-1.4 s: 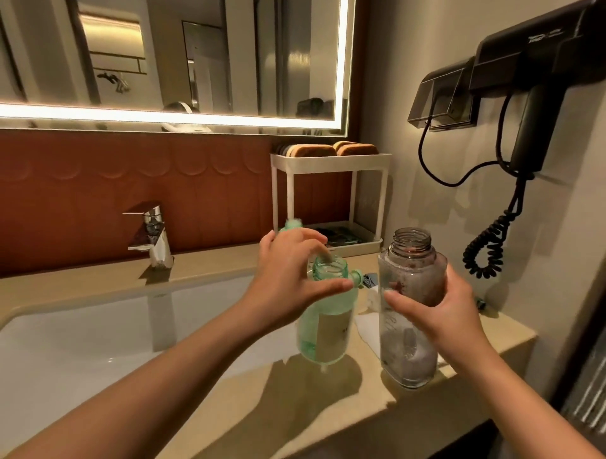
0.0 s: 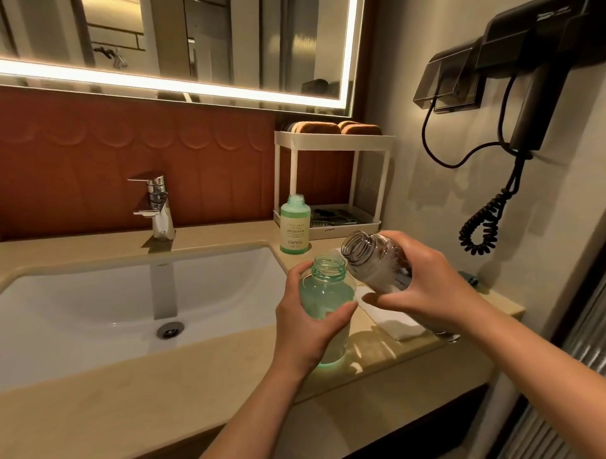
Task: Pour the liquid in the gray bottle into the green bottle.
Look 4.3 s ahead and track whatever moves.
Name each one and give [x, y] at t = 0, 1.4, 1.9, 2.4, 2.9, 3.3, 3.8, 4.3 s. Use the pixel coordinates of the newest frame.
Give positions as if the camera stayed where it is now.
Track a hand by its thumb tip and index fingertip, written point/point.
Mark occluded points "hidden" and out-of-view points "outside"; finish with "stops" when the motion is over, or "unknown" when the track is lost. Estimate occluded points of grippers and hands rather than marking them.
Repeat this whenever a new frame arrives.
gray translucent bottle: [396, 279] [403, 252] [411, 244] [414, 238] [418, 233] [419, 228] [419, 221] [419, 212]
right hand: [360, 300]/[364, 237] [368, 284]/[353, 210] [373, 277]/[349, 208] [373, 276]/[347, 206] [372, 276]/[346, 211] [373, 273]/[347, 209] [375, 272]/[340, 205] [375, 268]/[335, 205]

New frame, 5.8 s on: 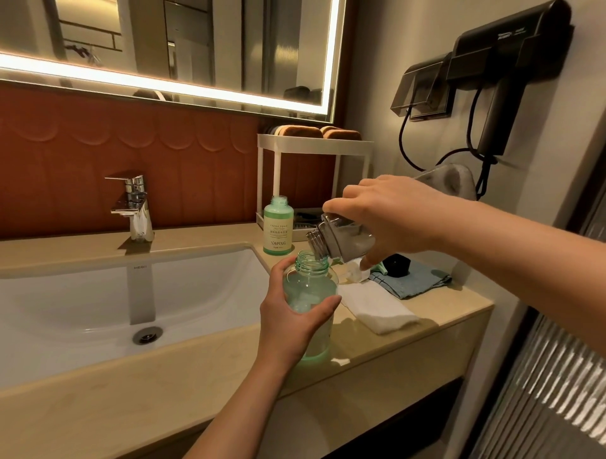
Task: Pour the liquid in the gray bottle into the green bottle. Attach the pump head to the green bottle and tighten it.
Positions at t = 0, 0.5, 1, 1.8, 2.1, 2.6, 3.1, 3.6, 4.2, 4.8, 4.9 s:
gray translucent bottle: [390, 214] [389, 255] [380, 230] [333, 178] [318, 196] [312, 201] [312, 185] stops
green bottle with pale liquid: [311, 306] [310, 307] [308, 304] [297, 282] stops
green and white pump head: [355, 273] [355, 273] [355, 273] [355, 273] [355, 273] [355, 273] [355, 273] [352, 267] [374, 219] [349, 179] [331, 189]
left hand: [339, 300]/[303, 257] [342, 303]/[306, 259] [337, 305]/[299, 259] [322, 286]/[292, 248] stops
right hand: [351, 266]/[313, 202] [346, 287]/[337, 219] [339, 245]/[340, 221] [328, 180]/[354, 170] [318, 193]/[341, 184] [314, 207]/[343, 193] [350, 254]/[359, 249] [345, 258]/[346, 253] [375, 210]/[379, 203] [335, 191]/[333, 169] [322, 206]/[315, 186]

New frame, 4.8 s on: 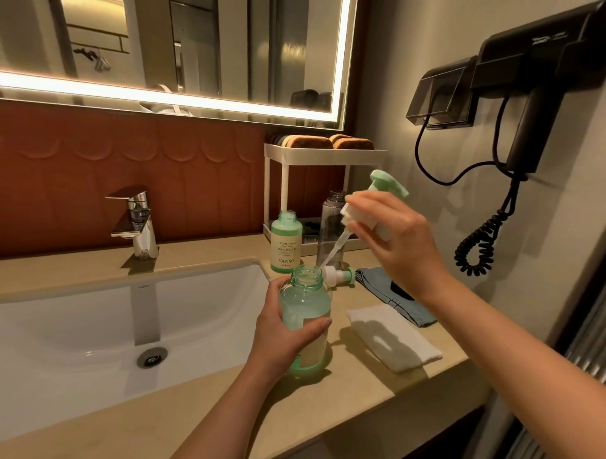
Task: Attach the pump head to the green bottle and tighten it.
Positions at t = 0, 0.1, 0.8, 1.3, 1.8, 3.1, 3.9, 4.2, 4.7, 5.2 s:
green bottle with pale liquid: [306, 319] [306, 320] [303, 326] [305, 326] [301, 322] [307, 327] [310, 329] [310, 323] [323, 298] [321, 281]
green and white pump head: [365, 208] [345, 220] [304, 263] [307, 265] [303, 257] [308, 269] [313, 269] [314, 263] [323, 248] [322, 237]
green and white pump head: [334, 276] [334, 276] [334, 276] [334, 276] [334, 276] [334, 276] [334, 276] [334, 276] [334, 276] [356, 268]
left hand: [333, 322]/[301, 278] [334, 321]/[301, 279] [332, 318]/[299, 274] [332, 319]/[300, 276] [332, 318]/[298, 274] [333, 326]/[304, 276] [336, 331]/[309, 279] [341, 316]/[306, 274] [343, 292]/[312, 257] [335, 281]/[307, 247]
right hand: [349, 221]/[347, 195] [335, 239]/[327, 215] [316, 293]/[295, 261] [302, 278]/[281, 238] [273, 258]/[285, 259] [290, 260]/[287, 246] [285, 286]/[292, 277] [282, 272]/[297, 269] [320, 270]/[315, 252] [326, 281]/[324, 266]

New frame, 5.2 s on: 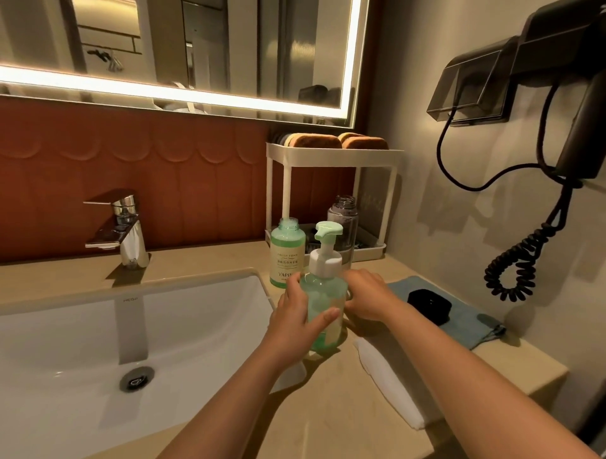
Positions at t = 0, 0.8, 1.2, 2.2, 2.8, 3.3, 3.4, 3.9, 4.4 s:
green bottle with pale liquid: [323, 309] [317, 306] [318, 285] [314, 282] stops
green bottle with green liquid and YAPING label: [287, 254] [287, 254] [287, 254] [284, 256] [265, 259] [258, 304] [263, 326] [296, 381] [296, 383]
green and white pump head: [326, 254] [319, 252] [321, 237] stops
green and white pump head: [375, 294] [402, 276] [398, 253] [385, 236] [388, 238] [399, 256] [400, 264] [444, 278] [376, 270]
left hand: [341, 305]/[308, 262] [330, 301]/[298, 263] [328, 277]/[300, 253] [306, 247]/[280, 226] [285, 244]/[262, 231] [286, 285]/[260, 260] [295, 311]/[265, 277] [335, 370]/[295, 315] [337, 377]/[297, 325]
right hand: [331, 301]/[329, 283] [385, 280]/[394, 265] [381, 255]/[390, 241] [371, 240]/[377, 225] [375, 244]/[378, 226] [378, 271]/[395, 246] [379, 282]/[392, 254] [426, 301]/[419, 267] [348, 282]/[355, 256]

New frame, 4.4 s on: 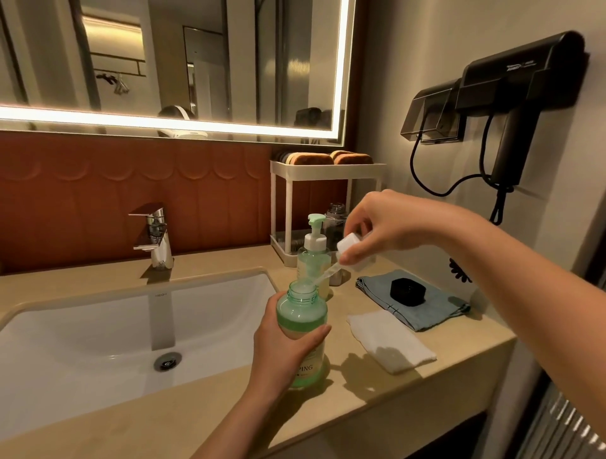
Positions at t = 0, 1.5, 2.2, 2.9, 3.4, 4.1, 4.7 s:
green and white pump head: [352, 250] [303, 276] [303, 275] [301, 276] [305, 273] [303, 280] [305, 275]
left hand: [331, 329]/[302, 294] [327, 327]/[298, 290] [328, 328]/[296, 289] [327, 329]/[296, 293] [325, 313]/[299, 290] [323, 340]/[314, 297] [332, 328]/[303, 291]
right hand: [335, 258]/[340, 243] [280, 299]/[289, 265] [274, 285]/[285, 261] [268, 298]/[279, 276] [276, 274]/[284, 283] [281, 302]/[271, 290] [295, 272]/[285, 279]

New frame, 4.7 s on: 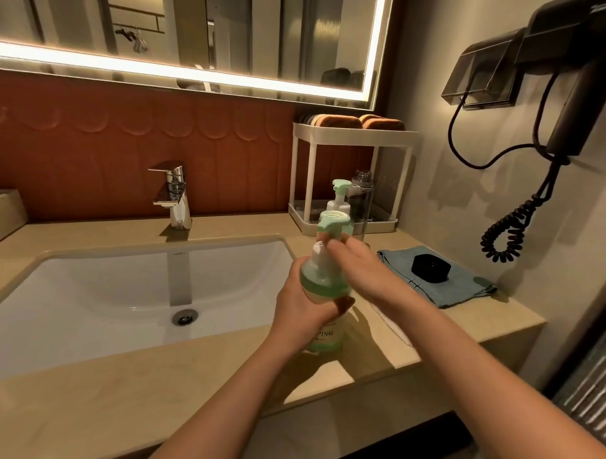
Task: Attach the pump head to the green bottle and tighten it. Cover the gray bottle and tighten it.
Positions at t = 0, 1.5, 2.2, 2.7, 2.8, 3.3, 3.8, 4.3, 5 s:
gray translucent bottle: [361, 205] [361, 205] [361, 205] [361, 205] [361, 205] [361, 205] [361, 205] [373, 194] [373, 249]
green bottle with green liquid and YAPING label: [324, 304] [320, 298] [324, 301] [309, 232] [306, 228] [309, 220] stops
green and white pump head: [330, 239] [328, 237] [329, 237] [306, 192] [304, 189] [308, 189] stops
left hand: [355, 296]/[325, 257] [341, 303]/[336, 260] [350, 302]/[324, 255] [326, 230]/[301, 211] [322, 226]/[300, 209] [320, 222]/[303, 204] [292, 196]/[283, 199] [341, 198]/[328, 190] [389, 272]/[364, 227]
right hand: [320, 235]/[309, 242] [299, 258]/[304, 250] [304, 247]/[300, 236] [366, 242]/[360, 241] [369, 242]/[364, 243] [376, 240]/[371, 241] [358, 189]/[379, 169] [366, 182]/[384, 168] [354, 231]/[364, 197]

